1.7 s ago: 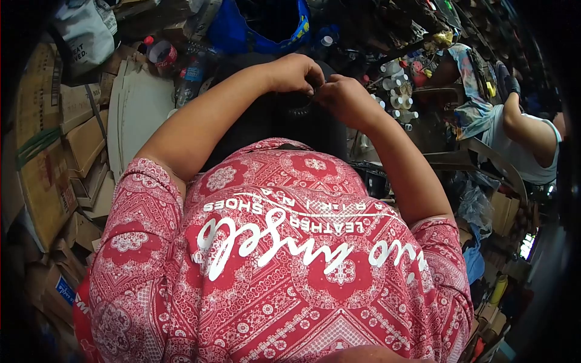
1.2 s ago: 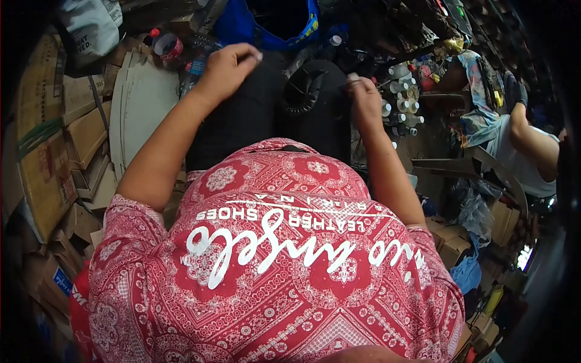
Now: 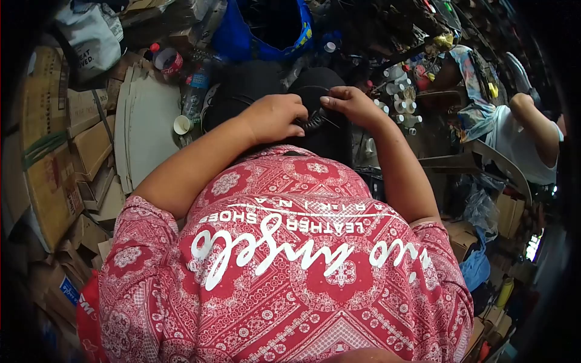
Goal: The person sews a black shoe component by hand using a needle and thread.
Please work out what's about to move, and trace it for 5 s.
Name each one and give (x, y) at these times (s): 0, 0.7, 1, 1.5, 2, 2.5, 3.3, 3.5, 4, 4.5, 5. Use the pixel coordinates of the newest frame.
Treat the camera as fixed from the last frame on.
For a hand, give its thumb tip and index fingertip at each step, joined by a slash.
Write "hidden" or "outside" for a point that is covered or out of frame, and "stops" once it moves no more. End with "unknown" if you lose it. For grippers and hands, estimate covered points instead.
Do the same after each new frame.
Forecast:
black leather shoe piece: (313, 111) (312, 115) (307, 110) (308, 111) (309, 109) (310, 110) (302, 106) (302, 106) (307, 109) stops
sewing needle with black thread: hidden hidden (348, 105) (322, 110) (323, 110) (324, 111) (294, 111) (286, 112) (307, 104) stops
left hand: (299, 133)/(302, 120) (323, 108)/(318, 98) (323, 101)/(320, 97) (312, 101)/(321, 99) (314, 101)/(321, 100) (316, 105)/(325, 101) (215, 76)/(233, 65) (268, 111)/(285, 101) (293, 105)/(303, 99) (300, 112)/(307, 107) (295, 106)/(304, 99)
right hand: (320, 100)/(322, 101) (329, 125)/(336, 130) (357, 120)/(355, 121) (338, 119)/(332, 112) (335, 120)/(330, 112) (335, 119)/(328, 112) (330, 125)/(321, 112) (330, 124)/(321, 111) (334, 112)/(323, 107) (333, 117)/(323, 108) (330, 120)/(322, 108)

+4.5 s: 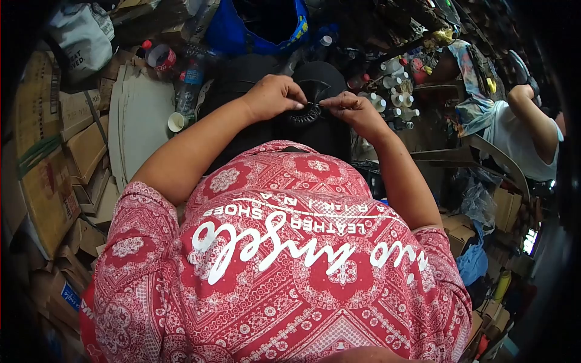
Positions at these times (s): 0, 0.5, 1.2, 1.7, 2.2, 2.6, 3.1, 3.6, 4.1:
black leather shoe piece: (309, 106) (305, 104) (306, 103) (311, 106) (310, 105) (303, 105) (297, 101) (298, 105) (297, 107)
sewing needle with black thread: (309, 103) (306, 100) (304, 101) hidden hidden hidden (292, 99) (297, 106) (293, 103)
sewing needle with black thread: hidden hidden (324, 103) hidden hidden hidden (395, 59) (313, 83) (321, 82)
left hand: (298, 108)/(304, 102) (292, 101)/(302, 94) (292, 102)/(290, 97) (308, 101)/(306, 99) (302, 102)/(301, 98) (291, 105)/(292, 100) (279, 98)/(280, 95) (288, 107)/(287, 103) (277, 103)/(276, 100)
right hand: (331, 112)/(321, 103) (328, 115)/(320, 103) (331, 105)/(333, 104) (336, 133)/(339, 130) (358, 81)/(361, 75) (329, 108)/(324, 106) (415, 54)/(403, 50) (310, 96)/(321, 89) (314, 89)/(321, 87)

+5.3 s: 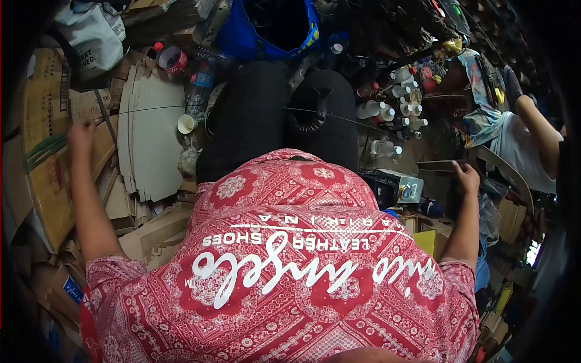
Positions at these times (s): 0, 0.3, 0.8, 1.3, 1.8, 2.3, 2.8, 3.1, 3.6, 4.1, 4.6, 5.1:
sewing needle with black thread: (449, 162) (423, 148) (326, 112) (332, 116) (325, 117) hidden hidden hidden hidden hidden hidden hidden
left hand: (98, 120)/(92, 118) (274, 107)/(289, 81) (318, 111)/(318, 103) (323, 112)/(327, 105) (318, 115)/(329, 111) (320, 111)/(330, 101) (256, 123)/(267, 104) (304, 116)/(307, 103) (268, 44)/(278, 64) (201, 76)/(200, 53) (309, 140)/(308, 127) (310, 101)/(314, 90)
right hand: (452, 159)/(457, 164) (389, 128)/(381, 117) (339, 114)/(334, 108) (340, 121)/(336, 115) (342, 129)/(333, 122) (329, 115)/(328, 114) (341, 128)/(348, 135) (379, 70)/(358, 71) (370, 84)/(369, 101) (382, 143)/(382, 134) (321, 110)/(328, 108) (330, 99)/(335, 104)

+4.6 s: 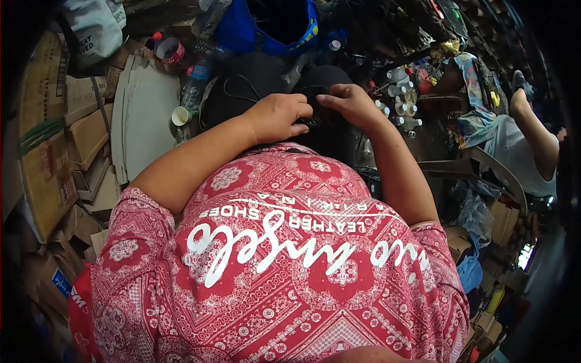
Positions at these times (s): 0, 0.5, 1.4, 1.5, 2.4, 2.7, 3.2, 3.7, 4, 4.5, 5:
sewing needle with black thread: hidden hidden (324, 109) (323, 108) (327, 110) (328, 109) (324, 108) (310, 104) (300, 102) (312, 103) (313, 103)
left hand: (305, 131)/(304, 119) (308, 92)/(312, 82) (316, 100)/(325, 99) (315, 99)/(325, 99) (316, 100)/(327, 100) (319, 102)/(328, 101) (320, 104)/(327, 101) (153, 18)/(167, 1) (280, 104)/(290, 98) (290, 98)/(305, 96) (294, 100)/(306, 98)
right hand: (318, 102)/(325, 101) (328, 90)/(332, 96) (344, 123)/(336, 113) (345, 122)/(336, 112) (340, 120)/(334, 114) (345, 116)/(337, 109) (335, 118)/(327, 110) (334, 121)/(327, 112) (332, 127)/(322, 109) (339, 121)/(327, 108) (342, 116)/(328, 106)

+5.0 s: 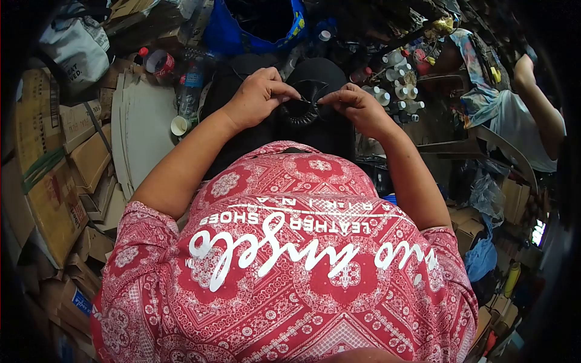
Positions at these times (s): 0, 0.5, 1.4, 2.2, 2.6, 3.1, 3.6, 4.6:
left hand: (286, 99)/(297, 96) (295, 104)/(304, 101) (307, 106)/(306, 101) (304, 103)/(304, 100) (299, 105)/(300, 101) (196, 104)/(197, 105) (241, 123)/(239, 118) (301, 98)/(301, 90)
right hand: (338, 110)/(322, 102) (334, 113)/(320, 104) (320, 107)/(324, 107) (356, 89)/(358, 89) (330, 104)/(326, 101) (370, 97)/(371, 97) (337, 121)/(332, 111) (332, 98)/(326, 92)

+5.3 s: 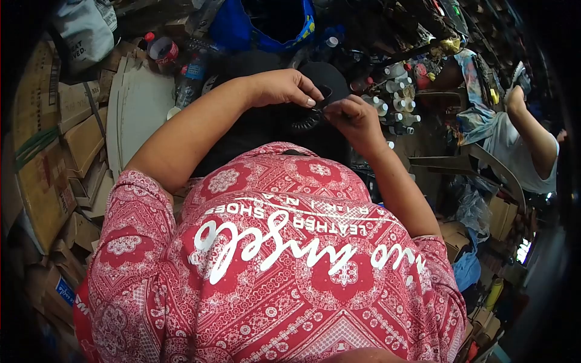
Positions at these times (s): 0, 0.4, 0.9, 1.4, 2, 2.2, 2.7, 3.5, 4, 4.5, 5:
black leather shoe piece: (308, 112) (308, 113) (301, 114) (299, 106) (299, 107) (297, 107) (298, 110) (300, 104) (316, 111) (301, 104) (311, 118)
left hand: (314, 107)/(320, 103) (310, 112)/(326, 109) (311, 102)/(324, 95) (253, 111)/(258, 100) (299, 59)/(319, 78) (289, 57)/(310, 76) (292, 51)/(292, 80) (253, 89)/(249, 81) (298, 135)/(302, 120) (231, 54)/(235, 43) (327, 109)/(321, 100)
right hand: (329, 118)/(326, 110) (333, 125)/(326, 118) (329, 112)/(325, 110) (327, 110)/(329, 103) (322, 120)/(326, 101) (343, 102)/(347, 88) (352, 84)/(349, 87) (386, 108)/(388, 95) (324, 103)/(328, 101) (321, 93)/(327, 90) (337, 133)/(346, 140)

